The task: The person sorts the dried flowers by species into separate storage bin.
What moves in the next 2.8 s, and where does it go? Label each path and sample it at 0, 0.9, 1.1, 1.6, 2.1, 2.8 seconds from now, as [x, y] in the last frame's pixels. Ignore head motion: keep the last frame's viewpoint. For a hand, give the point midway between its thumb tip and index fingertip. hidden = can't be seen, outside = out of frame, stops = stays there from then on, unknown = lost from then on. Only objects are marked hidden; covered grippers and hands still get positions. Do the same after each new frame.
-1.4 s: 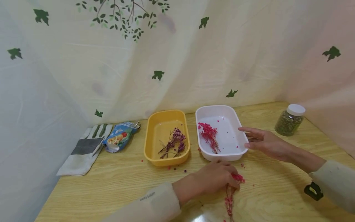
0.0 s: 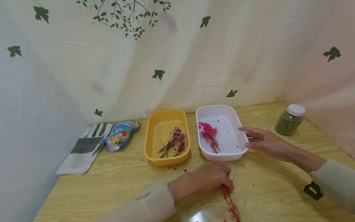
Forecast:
pink dried flower sprig: [228, 197] [229, 181] [229, 166] [222, 142] [217, 134] [218, 134]
left hand: [228, 189] [229, 170] [228, 155] [222, 133] [216, 124] [215, 125]

